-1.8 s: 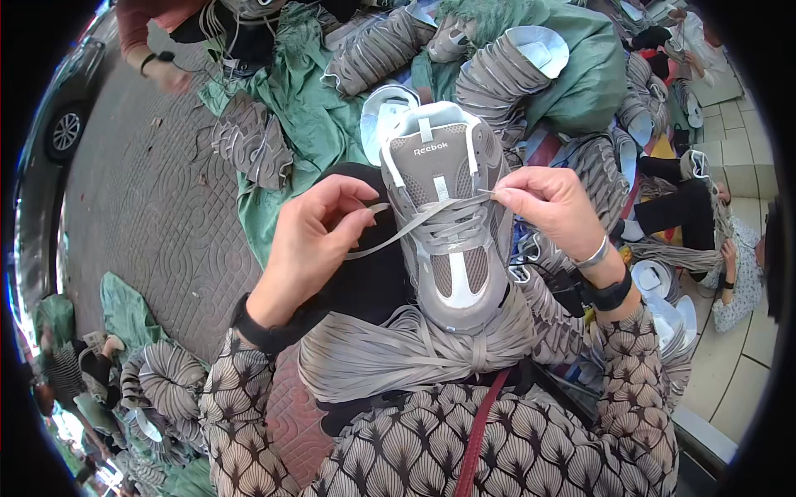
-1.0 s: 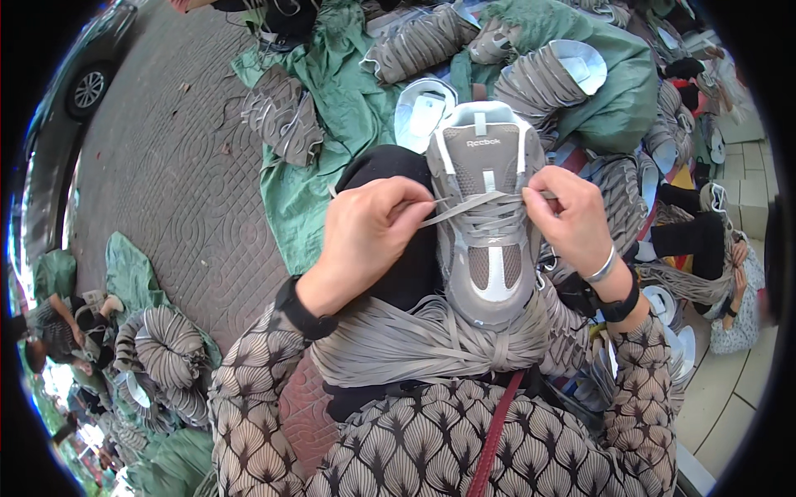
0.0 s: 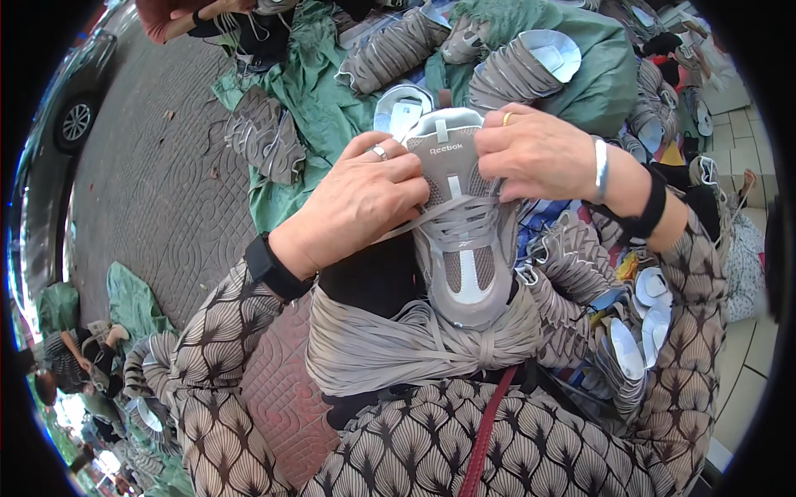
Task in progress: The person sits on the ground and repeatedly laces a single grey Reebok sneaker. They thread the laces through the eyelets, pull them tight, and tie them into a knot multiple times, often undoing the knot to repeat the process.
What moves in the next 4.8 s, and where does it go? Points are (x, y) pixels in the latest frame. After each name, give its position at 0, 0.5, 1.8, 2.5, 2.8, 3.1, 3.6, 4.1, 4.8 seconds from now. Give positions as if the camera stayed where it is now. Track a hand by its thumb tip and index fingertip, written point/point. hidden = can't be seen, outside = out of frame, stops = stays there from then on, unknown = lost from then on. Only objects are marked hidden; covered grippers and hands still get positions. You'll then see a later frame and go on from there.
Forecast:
grey shoelace: (460, 216) (461, 212) (465, 211) (461, 217) (460, 216) (470, 215) (475, 225) (468, 223) (472, 216)
left hand: (407, 212)/(417, 198) (430, 193)/(423, 189) (423, 67)/(419, 55) (431, 210)/(422, 205) (416, 225)/(418, 200) (453, 215)/(455, 192) (456, 182)/(453, 175) (426, 227)/(445, 218) (484, 223)/(486, 212)
right hand: (508, 197)/(499, 176) (479, 152)/(486, 154) outside outside/(456, 12) outside/(468, 9) outside/(461, 4) outside/(466, 4) outside/(473, 16) (490, 9)/(467, 27)

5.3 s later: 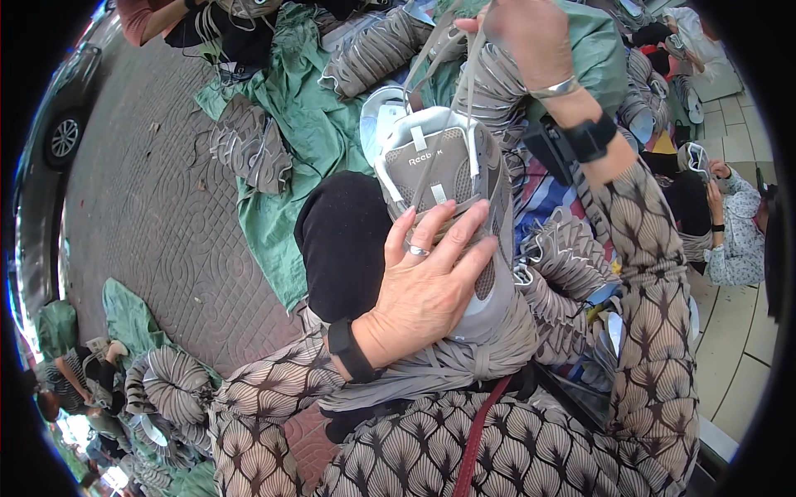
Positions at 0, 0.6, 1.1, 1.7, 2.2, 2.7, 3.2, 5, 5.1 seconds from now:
grey shoelace: (470, 93) (449, 226) (443, 235) (448, 242) (430, 266) (439, 226) (444, 244) (441, 216) (440, 215)
left hand: (460, 276)/(489, 244) (423, 168)/(418, 168) (500, 91)/(502, 131) (358, 183)/(365, 211) (341, 279)/(336, 279) (264, 224)/(270, 203) (440, 192)/(434, 183) (346, 143)/(342, 135) (324, 137)/(322, 130)
right hand: outside outside (538, 35)/(524, 16) (515, 170)/(515, 200) (367, 249)/(379, 270) (499, 210)/(514, 238) (457, 204)/(476, 226) (541, 184)/(534, 173) (568, 179)/(559, 167)

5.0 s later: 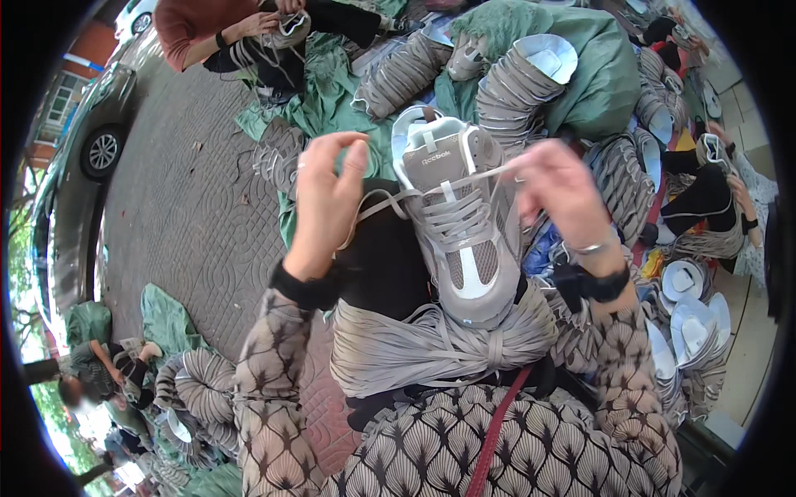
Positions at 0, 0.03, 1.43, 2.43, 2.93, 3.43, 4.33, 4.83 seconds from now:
left hand: (368, 149)/(366, 143) (351, 145)/(349, 140) (347, 167)/(351, 168) (438, 220)/(446, 228) (340, 244)/(343, 243) (309, 237)/(312, 239) (428, 186)/(422, 179) (435, 196)/(427, 188)
right hand: (542, 176)/(536, 167) (568, 169)/(560, 160) (457, 161)/(442, 156) (488, 175)/(461, 141) (596, 133)/(558, 105) (608, 135)/(594, 116) (470, 178)/(472, 171) (468, 183)/(473, 180)

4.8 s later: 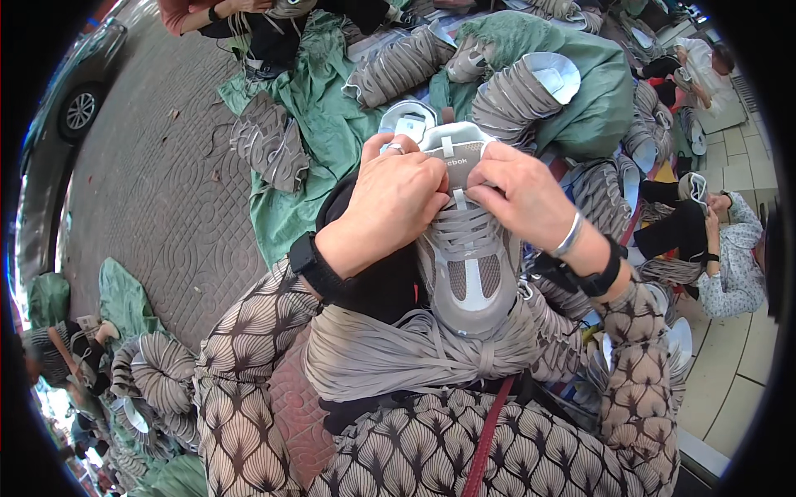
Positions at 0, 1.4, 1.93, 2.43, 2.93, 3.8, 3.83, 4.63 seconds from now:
left hand: (439, 198)/(433, 190) (174, 286)/(171, 282) (183, 276)/(184, 273) (223, 221)/(224, 208) (397, 209)/(395, 211) (419, 214)/(419, 198) (419, 211)/(422, 193) (446, 151)/(442, 159)
right hand: (478, 191)/(483, 188) (521, 233)/(522, 228) (623, 227)/(618, 223) (653, 214)/(648, 203) (530, 190)/(514, 182) (510, 199)/(492, 177) (511, 200)/(492, 176) (468, 139)/(468, 139)

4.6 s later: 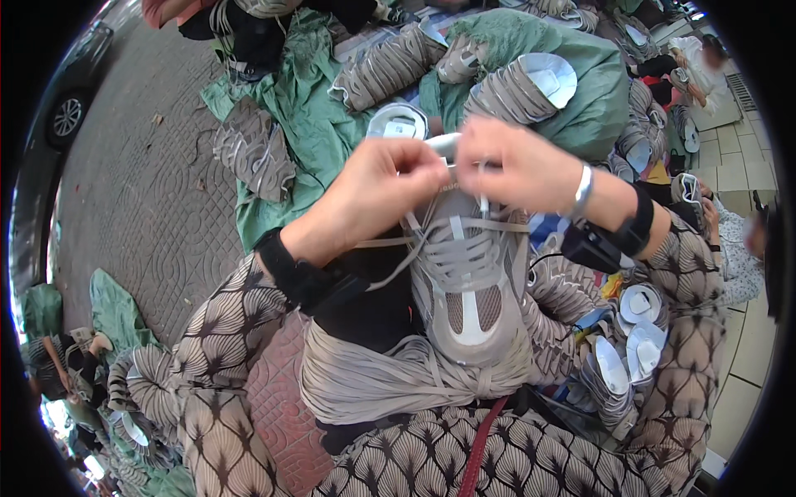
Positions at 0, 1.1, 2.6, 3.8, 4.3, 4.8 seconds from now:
grey shoelace: (460, 248) (463, 253) (467, 267) (459, 254) stops
left hand: (443, 176)/(437, 185) (450, 240)/(422, 201) (382, 225)/(391, 203) (443, 45)/(459, 61) (513, 64)/(514, 64) outside/(468, 17)
right hand: (466, 162)/(465, 161) outside outside (502, 159)/(497, 156) (467, 154)/(451, 149) (646, 99)/(622, 90)

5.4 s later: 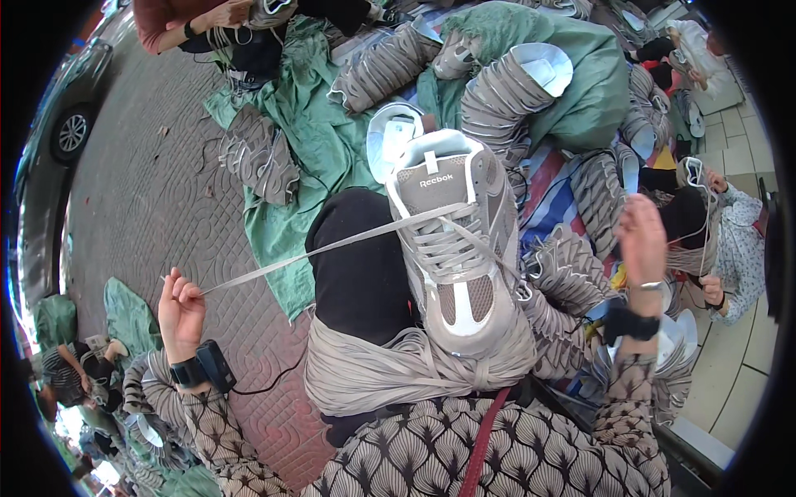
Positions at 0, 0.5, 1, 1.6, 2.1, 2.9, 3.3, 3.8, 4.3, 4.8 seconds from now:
left hand: (164, 272)/(171, 267) (132, 269)/(141, 245) (166, 265)/(174, 251) (375, 221)/(374, 218) (389, 228)/(384, 226) (390, 232)/(398, 210) (417, 191)/(405, 192) (402, 25)/(409, 30) (417, 36)/(433, 43) (337, 159)/(348, 165)
right hand: (638, 210)/(633, 200) (638, 257)/(631, 249) (711, 267)/(711, 242) (499, 202)/(483, 175) (486, 194)/(469, 169) (479, 216)/(480, 185) (451, 149)/(459, 146) (423, 50)/(422, 67) outside (531, 170)/(524, 187)

